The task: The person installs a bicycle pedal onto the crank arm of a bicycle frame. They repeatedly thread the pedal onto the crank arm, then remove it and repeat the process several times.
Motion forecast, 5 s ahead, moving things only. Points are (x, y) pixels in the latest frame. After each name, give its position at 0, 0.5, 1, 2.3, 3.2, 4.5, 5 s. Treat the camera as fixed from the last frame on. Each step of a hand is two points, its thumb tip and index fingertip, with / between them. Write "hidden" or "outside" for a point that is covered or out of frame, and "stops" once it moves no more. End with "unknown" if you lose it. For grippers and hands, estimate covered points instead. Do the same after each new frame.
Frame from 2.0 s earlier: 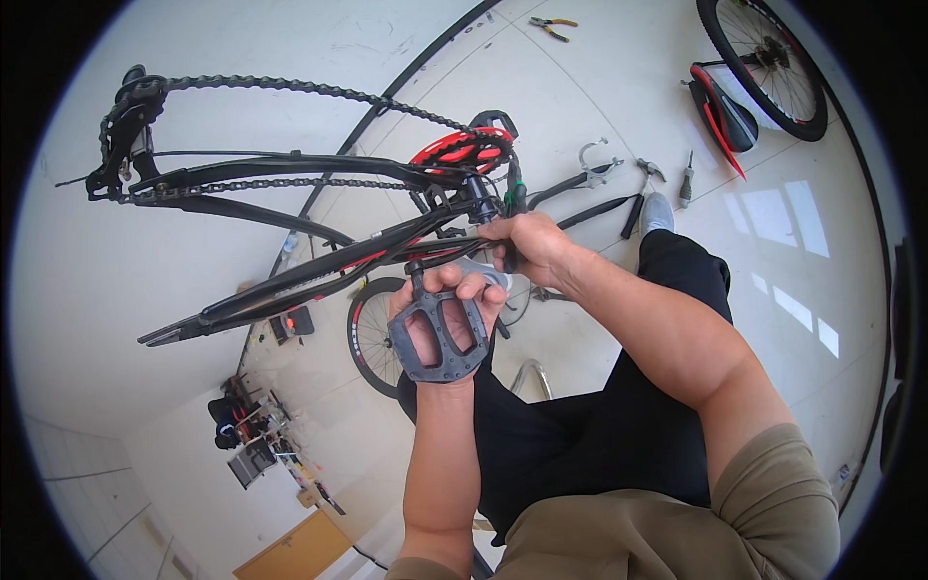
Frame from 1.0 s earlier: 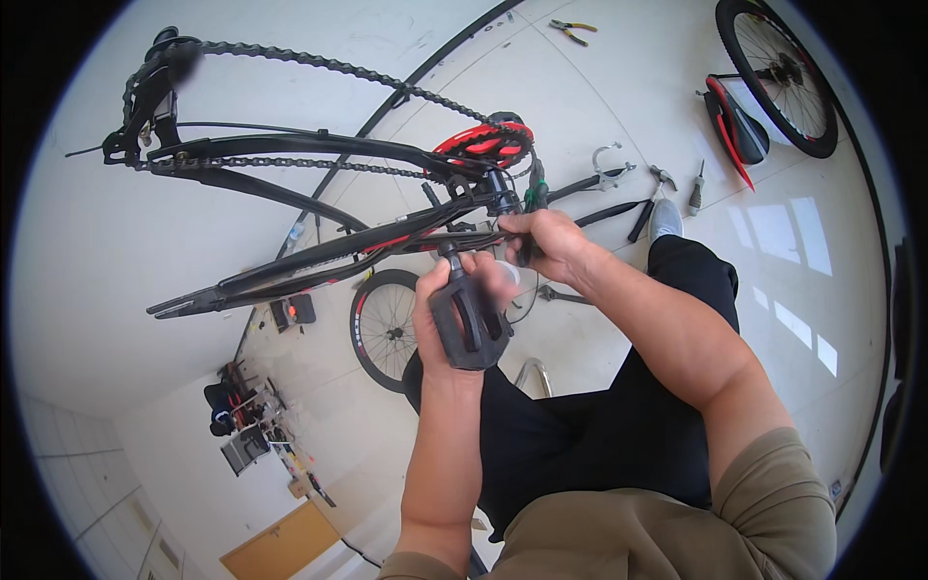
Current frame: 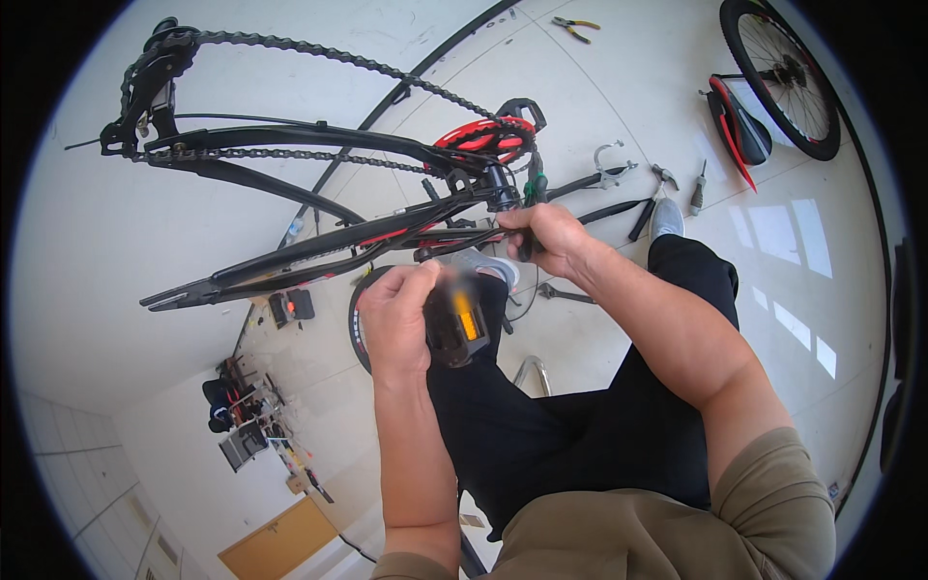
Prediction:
black bicycle pedal with orange reflectors: (457, 319) (465, 312) (463, 317) (477, 320) (497, 310) hidden (597, 352)
black and red bicycle frame with crank and chain: (399, 220) (401, 218) (403, 218) (402, 216) (406, 210) (423, 215) (422, 221)
left hand: (425, 263)/(439, 267) (416, 262)/(460, 254) (426, 257)/(455, 260) (431, 263)/(464, 256) (478, 315)/(473, 294) (590, 304)/(594, 304) (595, 300)/(599, 302)

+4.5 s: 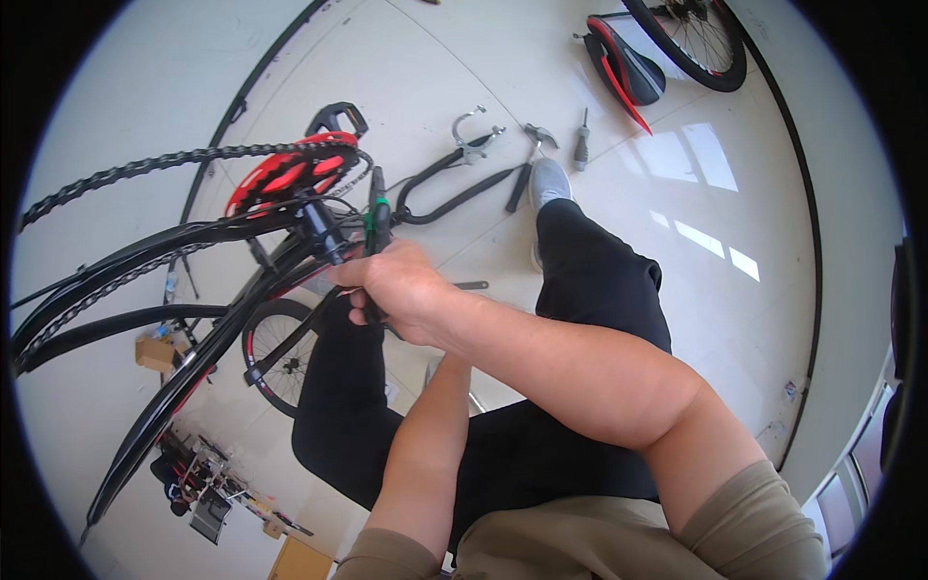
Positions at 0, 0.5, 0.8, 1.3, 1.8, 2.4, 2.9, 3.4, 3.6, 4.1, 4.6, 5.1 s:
black bicycle pedal with orange reflectors: hidden (498, 341) (491, 321) (456, 321) (363, 380) (386, 401) (379, 379) (380, 367) (363, 381) (386, 358) (433, 350) (466, 399)
black and red bicycle frame with crank and chain: (246, 290) (249, 294) (249, 290) (249, 282) (242, 271) (248, 243) (217, 274) (216, 278) (207, 298) (217, 272) (214, 260) (230, 258)
green-handled pliers: (377, 229) (379, 227) (376, 222) (379, 216) (383, 218) (401, 212) (474, 267) (507, 278) (484, 281) (432, 350) stops
left hand: (477, 294)/(483, 290) (482, 288)/(488, 287) (474, 287)/(478, 286) (422, 297)/(429, 295) (315, 352)/(329, 336) (346, 365)/(324, 282) (338, 339)/(323, 303) (327, 336)/(312, 293) (320, 346)/(301, 306) (329, 336)/(314, 296) (282, 326)/(328, 259) (349, 286)/(350, 267)
right hand: (332, 271)/(347, 277) (338, 267)/(351, 270) (342, 262)/(356, 267) (349, 256)/(356, 261) (361, 249)/(360, 252) (377, 234)/(371, 241) (458, 299)/(463, 296) (488, 298)/(497, 295) (466, 310)/(490, 287) (408, 397)/(408, 324) (455, 367)/(443, 341) (472, 413)/(471, 385)

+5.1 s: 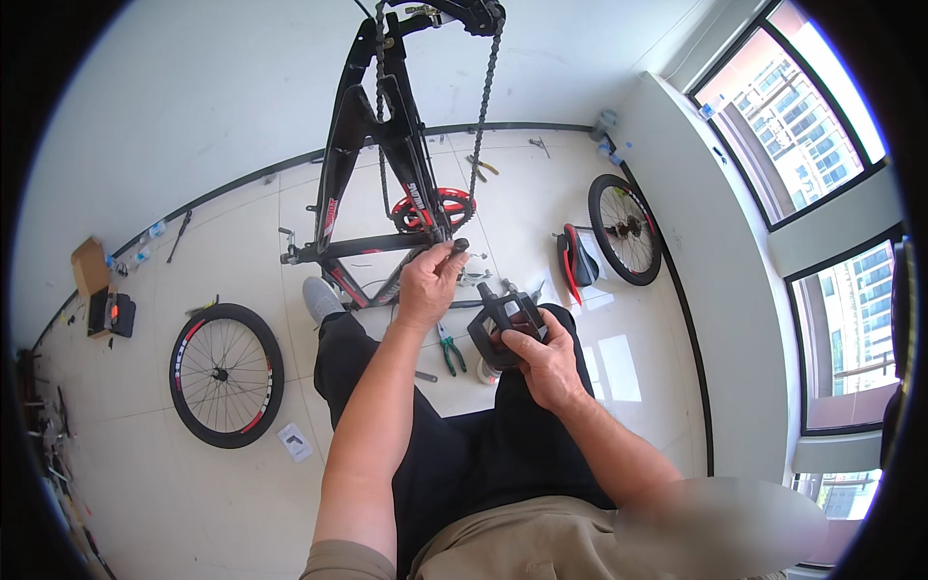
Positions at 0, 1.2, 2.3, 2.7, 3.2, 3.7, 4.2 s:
black bicycle pedal with orange reflectors: (508, 328) (502, 287) (482, 290) (489, 284) (483, 283) (490, 287) (491, 289)
black and red bicycle frame with crank and chain: (406, 200) (427, 204) stops
left hand: (465, 254)/(462, 251) (471, 256)/(479, 231) (455, 256)/(480, 233) (472, 276)/(480, 234) (477, 268)/(473, 234) (480, 270)/(478, 238) (456, 246)/(483, 235)
right hand: (511, 334)/(512, 321) (496, 290)/(501, 274) (503, 289)/(483, 298) (512, 286)/(473, 293) (503, 289)/(467, 301) (472, 334)/(494, 291) (500, 309)/(487, 298)

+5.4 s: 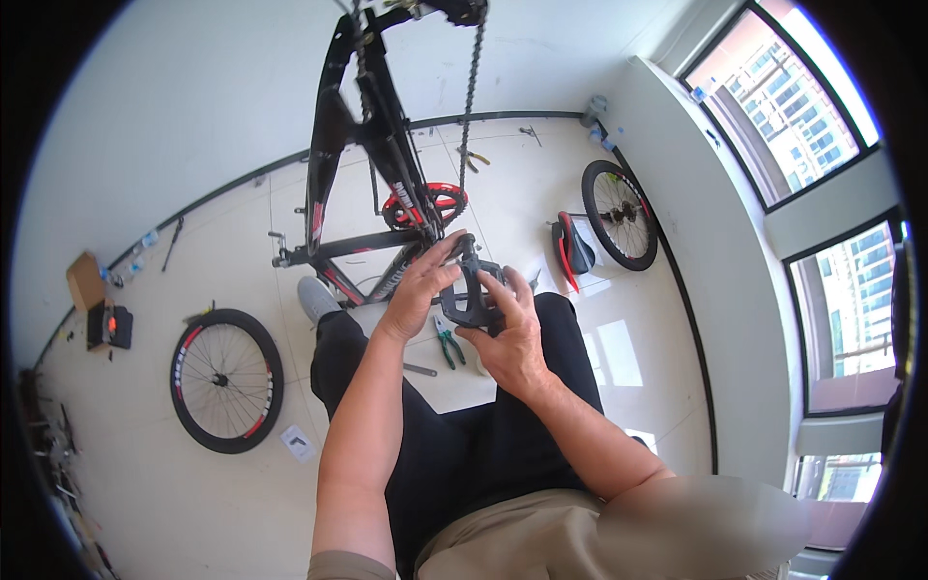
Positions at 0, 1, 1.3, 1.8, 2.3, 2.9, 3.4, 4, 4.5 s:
black bicycle pedal with orange reflectors: (474, 294) (445, 287) (446, 287) (464, 293) (473, 296) (478, 300) (477, 296) (478, 301) (468, 300)
black and red bicycle frame with crank and chain: (396, 197) (332, 184) (348, 174) (363, 195) (371, 206) (367, 208) (369, 210) (373, 210) (365, 210)
left hand: (452, 262)/(464, 236) (425, 249)/(430, 230) (439, 240)/(441, 233) (455, 238)/(457, 237) (481, 284)/(467, 245) (472, 276)/(470, 243) (463, 260)/(466, 241) (470, 272)/(466, 242) (445, 273)/(453, 239)
right hand: (462, 334)/(478, 273) (441, 308)/(436, 289) (442, 303)/(439, 285) (450, 326)/(464, 286) (466, 336)/(470, 297) (477, 330)/(474, 297) (464, 322)/(476, 286) (457, 333)/(482, 284) (476, 309)/(465, 299)

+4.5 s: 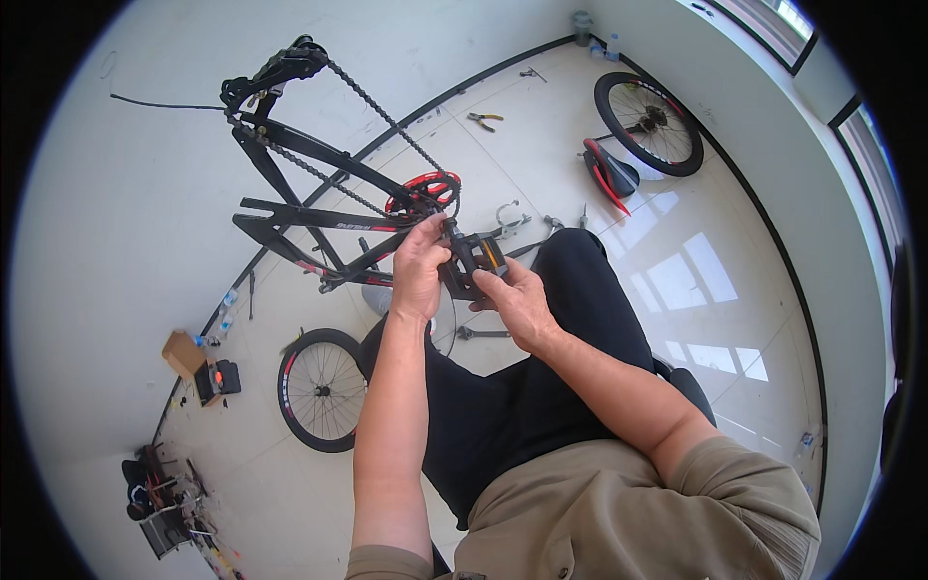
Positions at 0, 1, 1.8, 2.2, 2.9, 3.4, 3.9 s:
left hand: (445, 249)/(444, 215) (262, 172)/(256, 159) (263, 180)/(264, 173) (251, 184)/(253, 177) (244, 185)/(246, 178) stops
right hand: (479, 272)/(474, 264) (494, 237)/(466, 262) (452, 229)/(427, 241) (462, 221)/(445, 236) stops

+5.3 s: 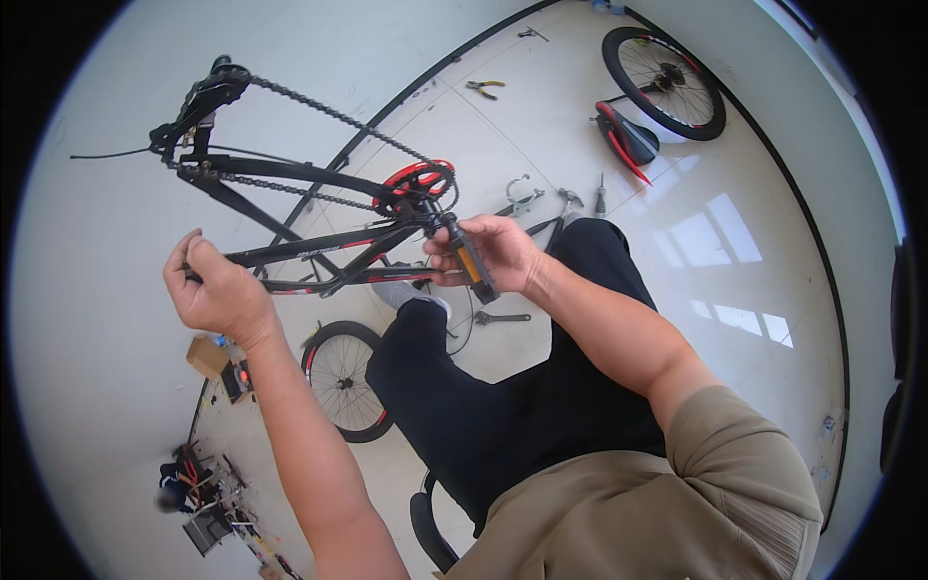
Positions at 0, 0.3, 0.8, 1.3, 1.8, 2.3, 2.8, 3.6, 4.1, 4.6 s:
black bicycle pedal with orange reflectors: (471, 265) (472, 270) (471, 268) (472, 267) (472, 267) (476, 266) (475, 267) (502, 231) (510, 193) (508, 198)
black and red bicycle frame with crank and chain: (348, 238) (339, 242) (335, 244) (338, 243) (338, 242) (342, 240) (335, 244) (337, 238) (339, 220) (336, 216)
left hand: (194, 240)/(196, 230) (193, 240)/(196, 231) (194, 242)/(196, 231) (194, 240)/(197, 231) (193, 240)/(196, 231) (193, 241)/(197, 230) (194, 238)/(197, 230) (207, 223)/(203, 220) (230, 209)/(247, 203) (235, 216)/(252, 218)
right hand: (464, 219)/(442, 233) (459, 217)/(442, 236) (461, 218)/(446, 238) (461, 219)/(436, 237) (463, 219)/(437, 235) (464, 220)/(446, 235) (464, 221)/(431, 235) (487, 191)/(473, 205) (489, 162)/(473, 171) (479, 165)/(466, 184)

